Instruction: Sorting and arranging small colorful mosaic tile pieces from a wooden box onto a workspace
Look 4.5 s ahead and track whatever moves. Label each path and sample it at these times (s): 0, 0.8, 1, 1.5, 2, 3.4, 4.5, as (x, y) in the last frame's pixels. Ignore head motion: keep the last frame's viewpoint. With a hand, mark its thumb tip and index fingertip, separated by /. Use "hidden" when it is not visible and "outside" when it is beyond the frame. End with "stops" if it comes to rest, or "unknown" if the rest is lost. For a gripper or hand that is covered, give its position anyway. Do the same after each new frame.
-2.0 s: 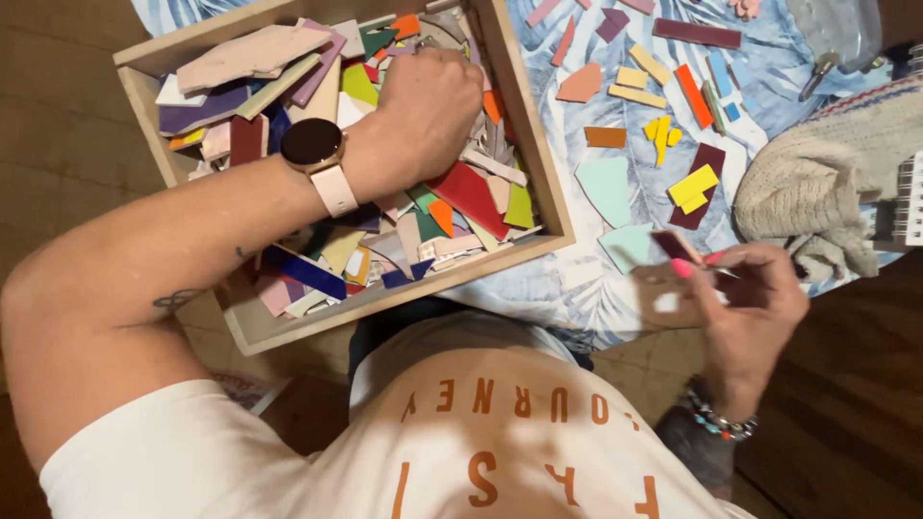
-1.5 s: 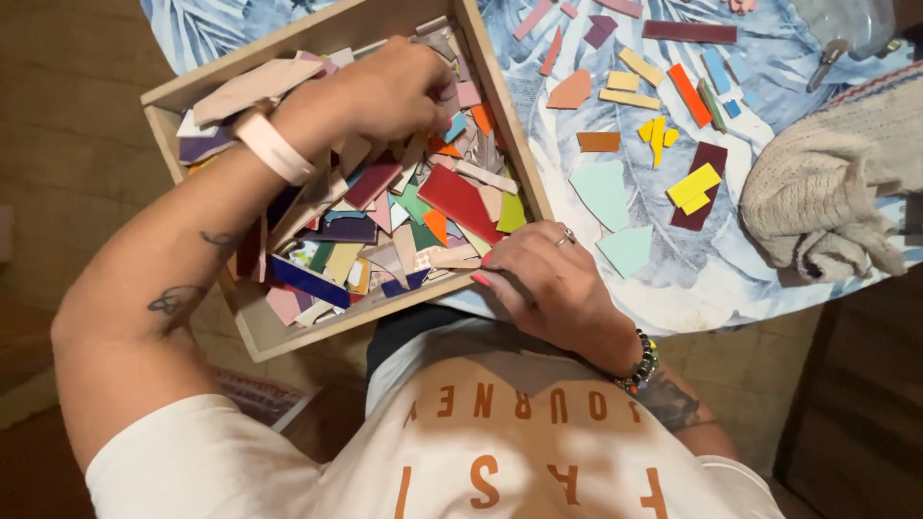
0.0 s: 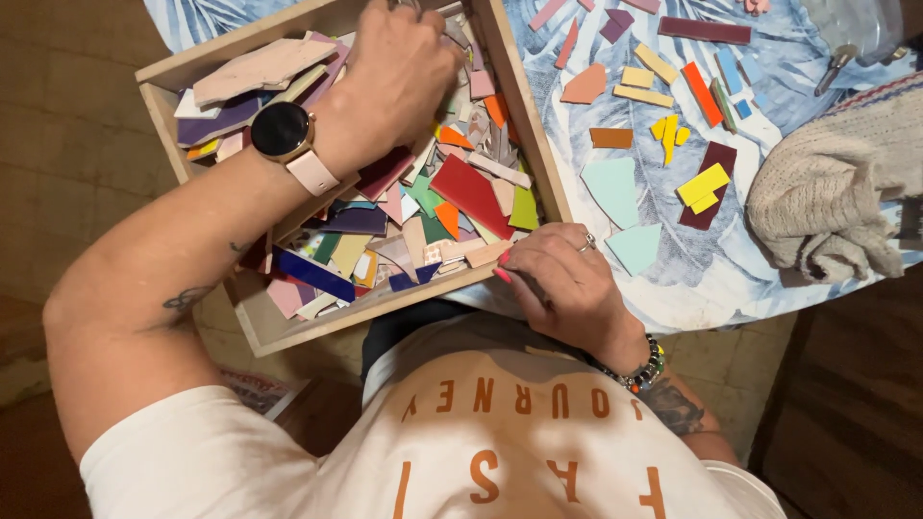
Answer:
wooden box of tile pieces: (353, 170) (353, 170) (353, 170) (353, 170) (353, 170) (353, 170) (291, 154)
left hand: (431, 83)/(433, 71) (470, 85)/(452, 65) (486, 96)/(468, 68) (463, 118)/(463, 93) (488, 183)/(497, 145) (448, 123)/(424, 143) (435, 291)/(444, 286)
right hand: (501, 268)/(510, 265) (508, 264)/(510, 262) (507, 265)/(510, 264) (507, 261)/(509, 263) (504, 263)/(507, 263) (551, 278)/(556, 280) (487, 312)/(490, 297)

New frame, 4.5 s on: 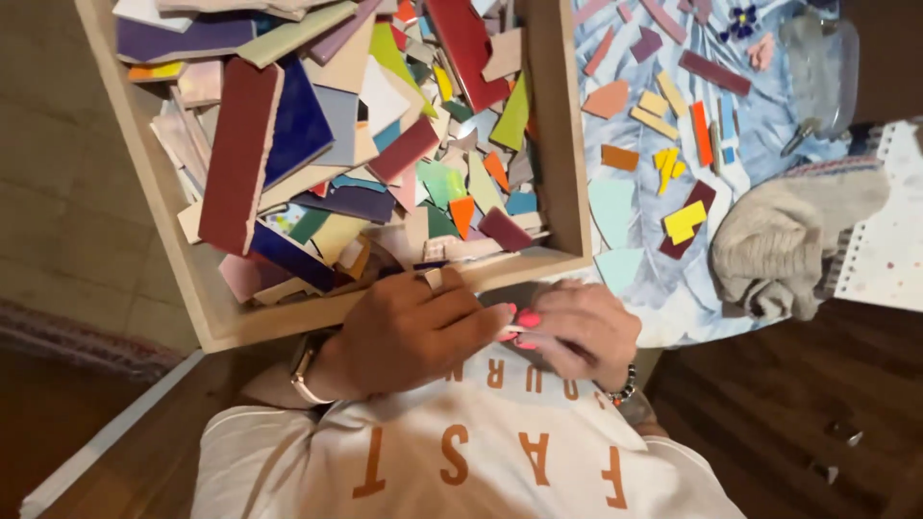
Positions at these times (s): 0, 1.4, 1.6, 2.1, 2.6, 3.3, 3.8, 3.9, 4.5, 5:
wooden box of tile pieces: (353, 130) (341, 132) (351, 123) (353, 113) (375, 124) stops
narrow pale pink tile strip: hidden hidden (554, 51) (616, 223) (623, 229) (619, 230) (623, 232) (623, 231) (613, 233) (604, 225)
salmon rectangular tile: hidden hidden hidden hidden hidden hidden (546, 138) (548, 137) (517, 172) (462, 214)
left hand: (499, 318)/(504, 312) (473, 334)/(458, 330) (478, 331)/(462, 329) (498, 330)/(480, 329) (529, 163)/(533, 149) (517, 156)/(518, 158) (572, 120)/(577, 110) (572, 122)/(579, 110) (536, 173)/(545, 158) (466, 210)/(484, 211)
right hand: (523, 335)/(527, 320) (543, 57)/(562, 72) (593, 58)/(600, 61) (640, 235)/(646, 240) (638, 243)/(647, 246) (636, 243)/(647, 248) (633, 242)/(646, 242) (633, 244)/(646, 243) (624, 245)/(638, 243) (615, 236)/(628, 236)

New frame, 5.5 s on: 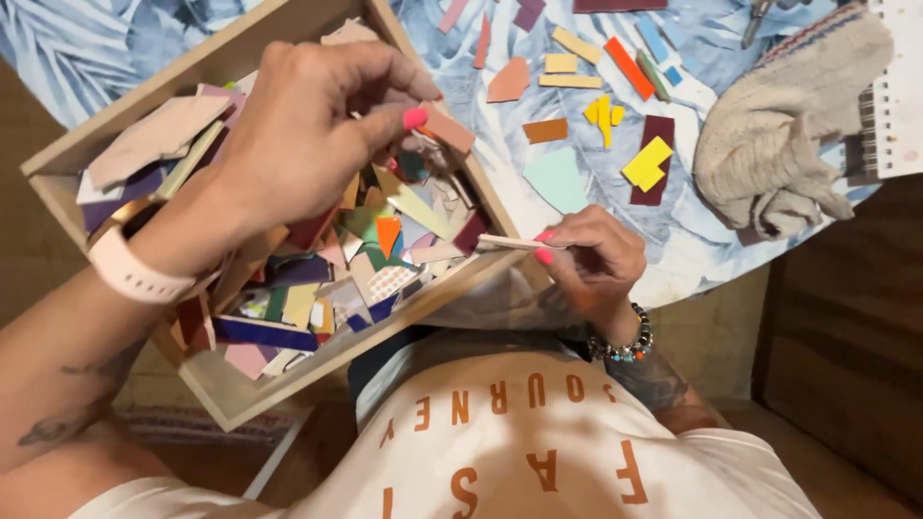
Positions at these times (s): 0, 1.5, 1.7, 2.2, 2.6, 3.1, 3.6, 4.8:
narrow pale pink tile strip: (515, 242) (516, 244) (515, 244) (529, 235) (529, 228) (530, 233) (542, 231) (534, 240)
salmon rectangular tile: (447, 128) (447, 100) (437, 110) (404, 195) (386, 242) stops
dark purple tile: hidden hidden hidden hidden hidden (444, 210) hidden (416, 163)
left hand: (415, 111)/(433, 113) (409, 94)/(427, 86) (405, 102)/(420, 99) (426, 193)/(386, 212) (437, 185)/(432, 209) (428, 200)/(416, 215) unknown
right hand: (540, 242)/(550, 239) (538, 247)/(548, 237) (540, 244)/(549, 237) (550, 237)/(560, 230) (550, 237)/(564, 233) (549, 243)/(562, 238) (561, 242)/(579, 235) (553, 250)/(567, 242)

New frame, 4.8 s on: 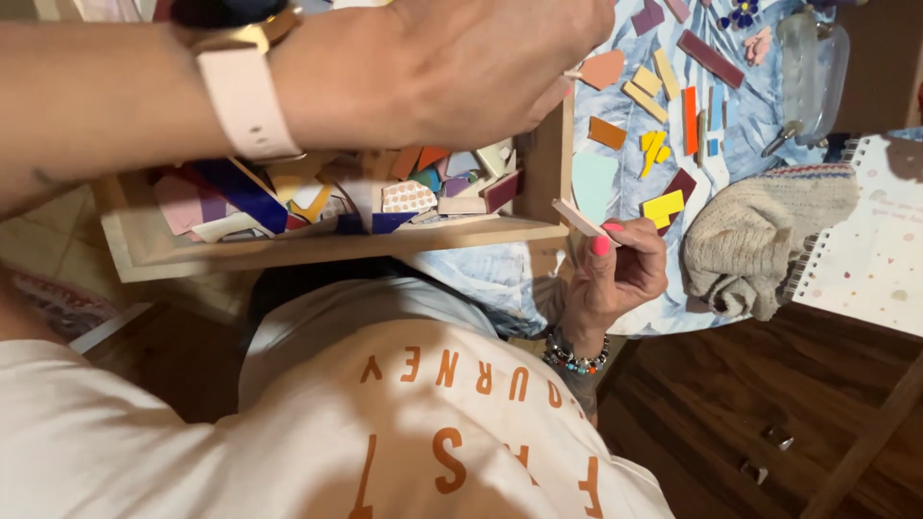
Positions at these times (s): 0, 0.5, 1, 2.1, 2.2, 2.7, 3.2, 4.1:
wooden box of tile pieces: (325, 108) (325, 108) (325, 108) (325, 108) (325, 108) (325, 108) (325, 108) (254, 28)
narrow pale pink tile strip: (581, 221) (582, 218) (579, 219) (579, 226) (578, 225) (576, 226) (571, 220) (419, 180)
mauve rectangular tile with beige back: hidden hidden hidden (456, 158) (458, 156) (450, 140) (446, 100) (438, 9)
left hand: (590, 74)/(546, 53) (480, 114)/(474, 130) (468, 156)/(441, 157) (439, 158)/(407, 136) (441, 159)/(408, 129) (444, 155)/(405, 112) unknown
right hand: (600, 238)/(610, 237) (603, 234)/(611, 236) (602, 234)/(611, 235) (601, 244)/(610, 238) (602, 243)/(610, 239) (600, 244)/(607, 238) (595, 238)/(603, 237) (444, 189)/(445, 132)

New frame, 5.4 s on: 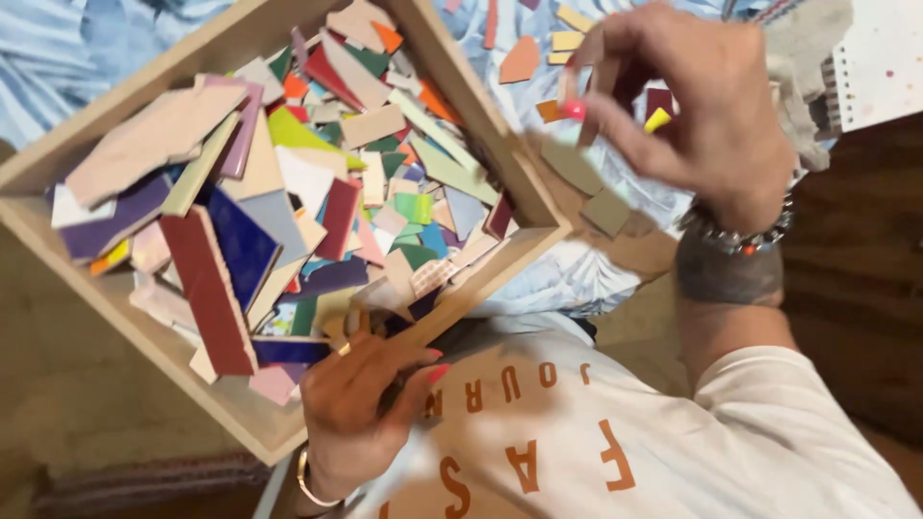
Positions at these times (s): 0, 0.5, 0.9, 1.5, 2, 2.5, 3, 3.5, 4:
wooden box of tile pieces: (288, 209) (290, 208) (285, 212) (252, 212) (253, 219) (260, 217) (261, 214) (258, 231) (257, 240)
salmon rectangular tile: (571, 87) (543, 74) (527, 75) stops
small pale pink tile shard: hidden hidden hidden hidden hidden (607, 154) (587, 184) (436, 240) hidden
left hand: (436, 366)/(430, 357) (436, 366)/(435, 356) (437, 381)/(429, 367) (426, 384)/(411, 371) (428, 387)/(413, 368) (424, 392)/(414, 372) (425, 383)/(406, 370) (443, 383)/(393, 388) (435, 386)/(397, 388)
right hand: (566, 99)/(570, 83) (589, 99)/(577, 23) (716, 174)/(749, 163) (475, 229)/(470, 223) (474, 226)/(453, 224) (594, 161)/(616, 138) (585, 194)/(607, 181) (464, 237)/(460, 226) (458, 306)/(458, 258)

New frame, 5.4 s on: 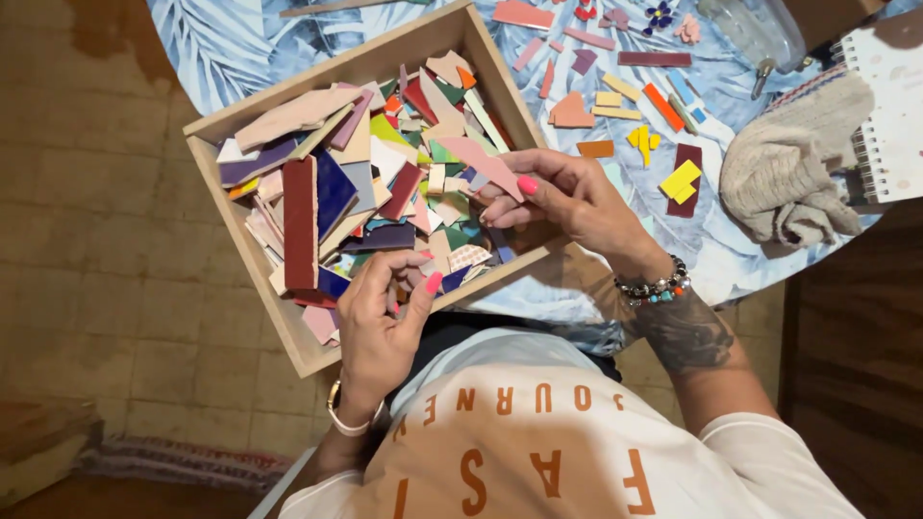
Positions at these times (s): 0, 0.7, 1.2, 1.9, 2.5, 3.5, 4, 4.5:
long pointed pink tile: (482, 163) (435, 137) (427, 152) (427, 152) (427, 152) (427, 152) hidden hidden
angular beige-backed tile: hidden hidden hidden hidden (468, 162) (463, 170) (442, 144) hidden
left hand: (434, 274)/(423, 261) (375, 289)/(367, 276) (379, 289)/(373, 275) (385, 283)/(382, 272) (376, 285)/(379, 272) (386, 280)/(389, 270) (388, 289)/(391, 272) (385, 279)/(390, 265)
right hand: (521, 181)/(491, 165) (479, 200)/(464, 174) (402, 268)/(455, 229) (425, 263)/(448, 233) (483, 175)/(495, 162) (477, 178)/(486, 168) (454, 142)/(458, 115) (455, 158)/(464, 162)

